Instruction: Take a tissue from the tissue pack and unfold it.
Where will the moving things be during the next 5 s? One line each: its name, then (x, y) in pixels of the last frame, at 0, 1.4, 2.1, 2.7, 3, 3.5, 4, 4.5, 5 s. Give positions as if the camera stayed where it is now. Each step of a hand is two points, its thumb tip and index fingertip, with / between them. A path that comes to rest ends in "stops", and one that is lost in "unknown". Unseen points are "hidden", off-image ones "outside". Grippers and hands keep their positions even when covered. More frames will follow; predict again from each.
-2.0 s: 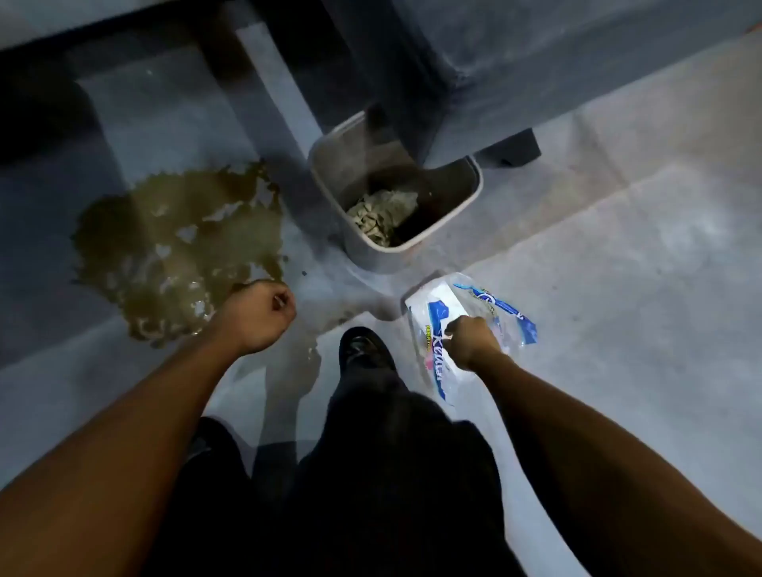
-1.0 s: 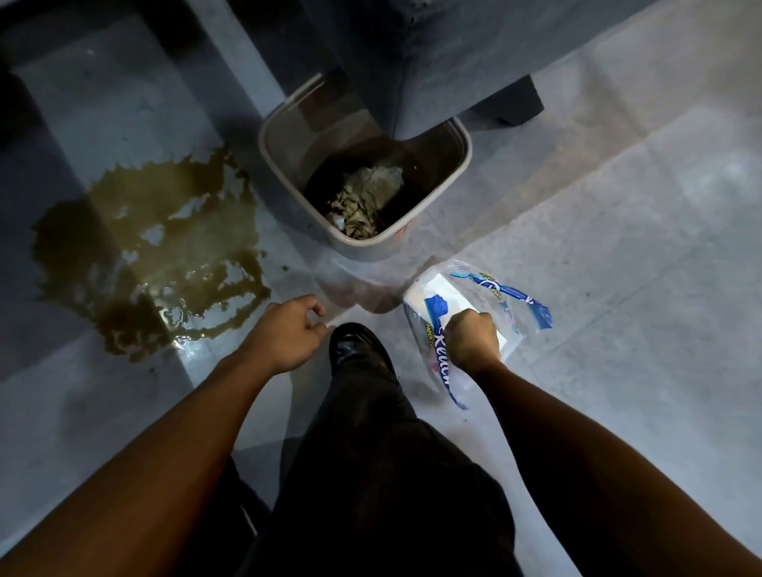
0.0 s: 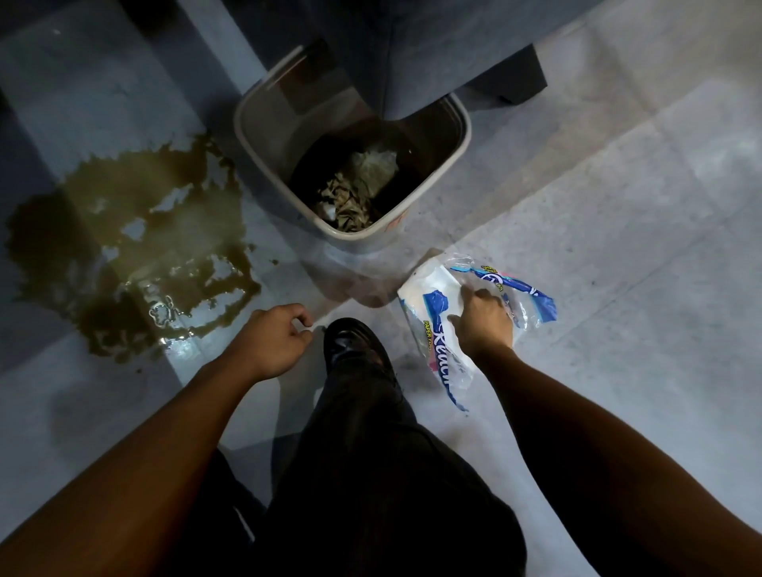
white paper tissue: hidden (423, 258) hidden hidden hidden outside outside outside outside
left hand: (309, 329)/(312, 324) (315, 274)/(315, 239) unknown
right hand: (450, 318)/(466, 296) (461, 206)/(454, 208) unknown

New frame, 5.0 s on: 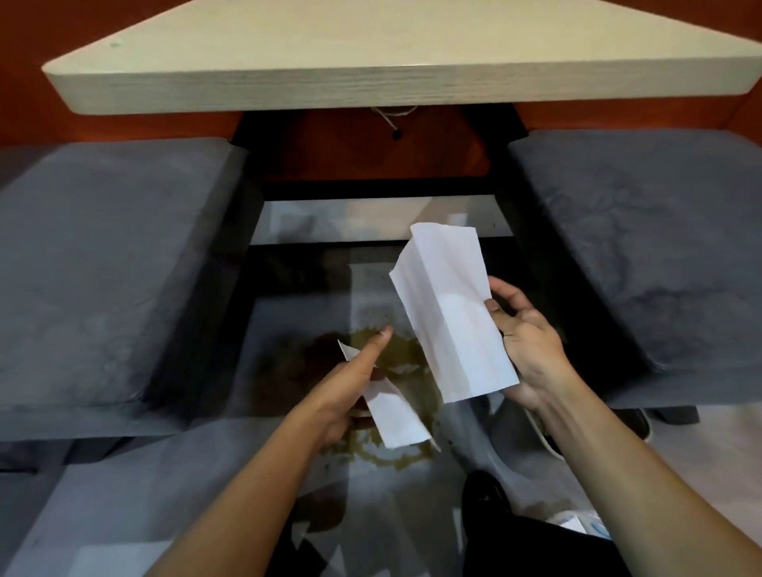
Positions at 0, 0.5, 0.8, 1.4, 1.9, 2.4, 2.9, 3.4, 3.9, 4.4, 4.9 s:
white paper tissue: (452, 312) (471, 333) (449, 332) (410, 329) (505, 292) (400, 331) (452, 319) (454, 357) (468, 390) (615, 358) outside
white paper tissue: hidden hidden hidden hidden (336, 337) (372, 296) (379, 346) (374, 343) (402, 364) (468, 364) (628, 319)
left hand: (394, 329)/(401, 369) (411, 337)/(446, 372) (406, 325)/(412, 317) (312, 316)/(333, 315) (307, 312)/(311, 315) (387, 319)/(403, 336) (379, 324)/(372, 305) (377, 329)/(354, 273) (420, 340)/(378, 272) (494, 363)/(501, 329) (671, 310)/(692, 300)
right hand: (481, 298)/(481, 281) (480, 334)/(448, 334) (506, 276)/(419, 306) (468, 324)/(464, 318) (508, 297)/(505, 303) (390, 323)/(381, 317) (457, 324)/(449, 319) (461, 335)/(428, 290) (434, 330)/(431, 335) (638, 337)/(636, 331) outside

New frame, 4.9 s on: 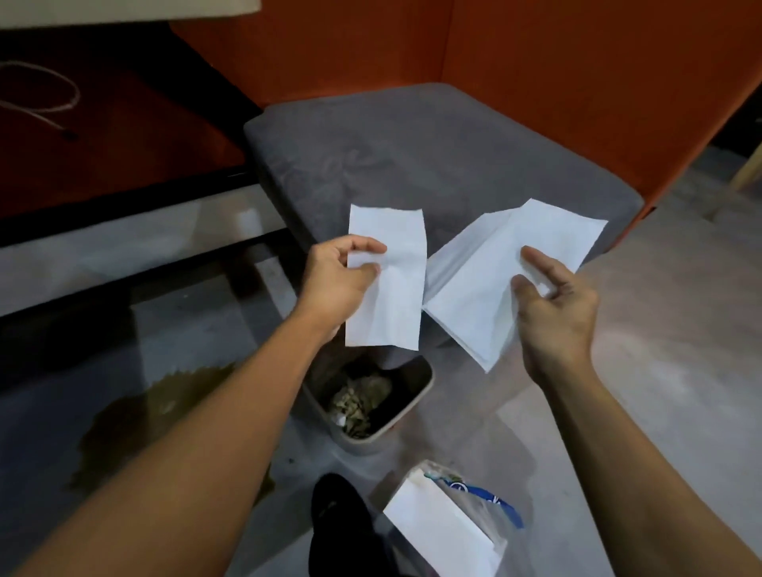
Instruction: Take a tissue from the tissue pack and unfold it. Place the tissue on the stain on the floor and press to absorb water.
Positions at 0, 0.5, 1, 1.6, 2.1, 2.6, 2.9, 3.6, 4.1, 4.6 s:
white paper tissue: (506, 276) (514, 240) (147, 381) (26, 530) (188, 519) (233, 475) (208, 463) (227, 452) (224, 449) (231, 447)
white paper tissue: hidden hidden hidden hidden hidden (170, 505) (115, 502) (29, 503) (54, 508) (60, 503)
white paper tissue: (387, 278) (390, 282) (408, 273) (408, 273) hidden hidden hidden hidden hidden hidden
left hand: (377, 269)/(386, 254) (376, 242)/(382, 249) (32, 343)/(171, 333) outside/(31, 501) (145, 540)/(143, 542) (121, 518)/(122, 520) (61, 536)/(60, 537) outside/(4, 492) (26, 502)/(38, 488) (38, 496)/(43, 488)
right hand: (518, 275)/(522, 248) (514, 224)/(532, 195) (143, 342)/(165, 329) (40, 499)/(17, 474) (230, 483)/(217, 464) (229, 448)/(233, 456) (219, 442)/(220, 444) (236, 436)/(256, 405) (192, 488)/(204, 446) (208, 476)/(225, 435)

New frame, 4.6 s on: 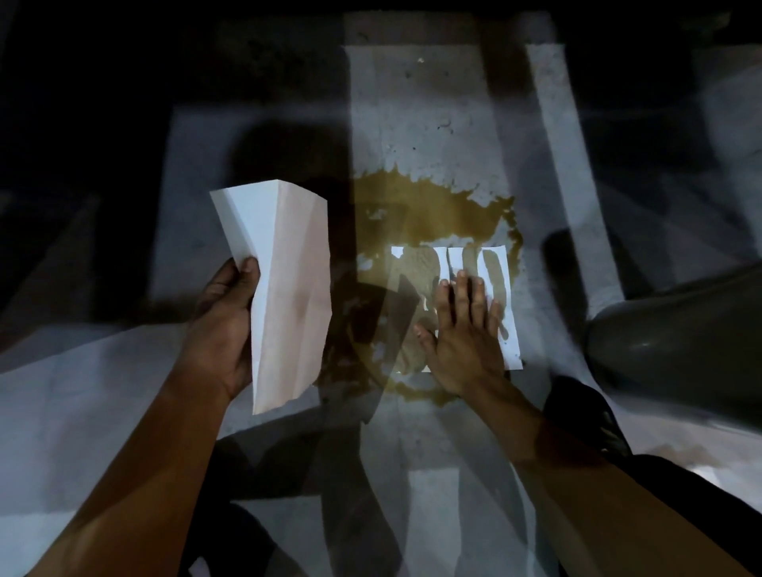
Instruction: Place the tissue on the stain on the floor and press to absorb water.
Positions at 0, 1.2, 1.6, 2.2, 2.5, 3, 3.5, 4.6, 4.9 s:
white paper tissue: (455, 303) (453, 306) (456, 309) (464, 306) (480, 274) (455, 269) (452, 199) (478, 216) (428, 251)
white paper tissue: (281, 285) (312, 254) (315, 268) (335, 271) (336, 263) (361, 246) (383, 191) (354, 196) (370, 241)
left hand: (257, 263)/(266, 255) (313, 247)/(300, 207) (361, 287)/(340, 244) (377, 286)/(367, 246) (369, 264)/(355, 229) (357, 272)/(367, 258) (367, 187)/(371, 176) (364, 236)/(364, 210) (375, 270)/(376, 249)
right hand: (419, 325)/(446, 282) (419, 324)/(440, 285) (426, 325)/(446, 286) (417, 322)/(437, 279) (433, 275)/(457, 240) (462, 287)/(455, 281) (490, 187)/(476, 173) (460, 236)/(455, 223) (434, 275)/(418, 253)

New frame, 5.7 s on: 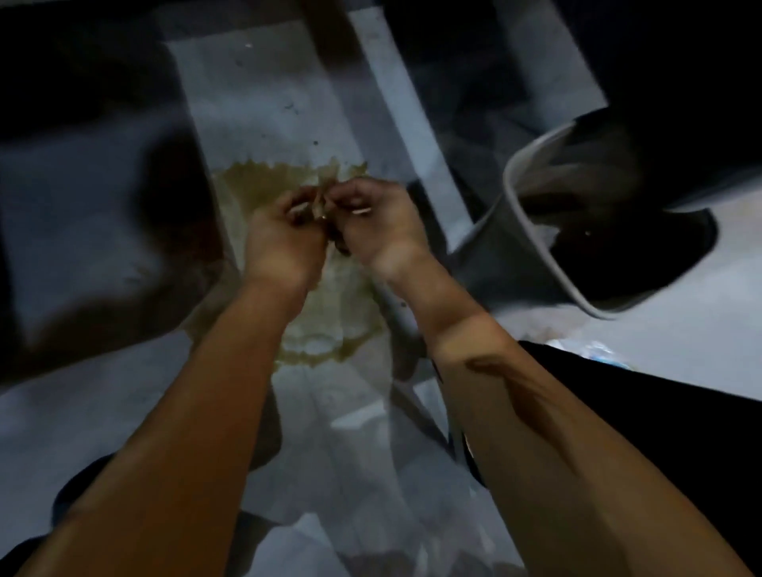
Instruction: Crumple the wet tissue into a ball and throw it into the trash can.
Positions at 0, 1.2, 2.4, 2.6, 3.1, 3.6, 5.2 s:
white paper tissue: hidden hidden (294, 305) (240, 283) (268, 288) (278, 257) (268, 311)
left hand: (336, 230)/(336, 197) outside (227, 320)/(217, 298) (242, 288)/(247, 281) (235, 293)/(240, 292) (214, 252)/(201, 240) (267, 331)/(273, 318)

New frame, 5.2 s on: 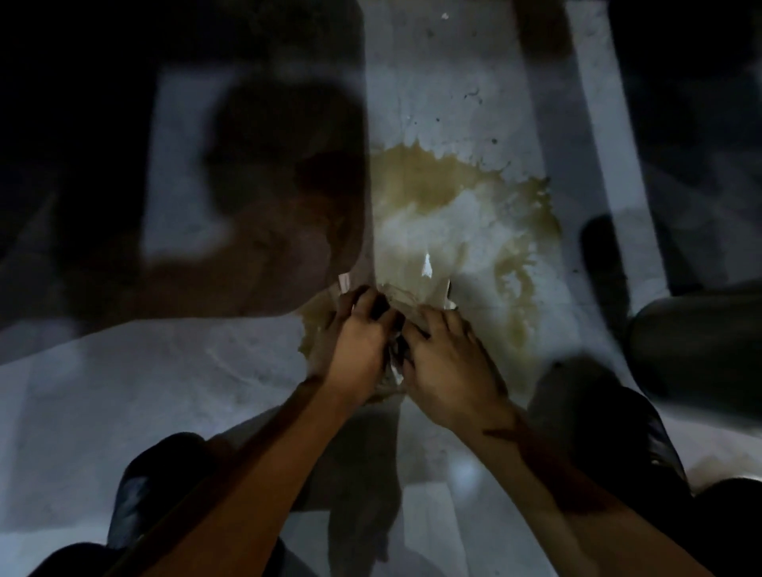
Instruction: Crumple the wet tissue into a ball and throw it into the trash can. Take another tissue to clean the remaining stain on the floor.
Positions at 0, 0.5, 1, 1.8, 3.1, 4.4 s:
white paper tissue: (399, 315) (394, 335) (360, 318) (456, 379) hidden hidden
left hand: (394, 339)/(396, 324) (399, 368)/(394, 315) (339, 317)/(356, 300) (457, 348)/(457, 340) unknown
right hand: (402, 356)/(402, 322) (414, 358)/(398, 311) (375, 317)/(369, 300) (474, 374)/(458, 367) outside unknown

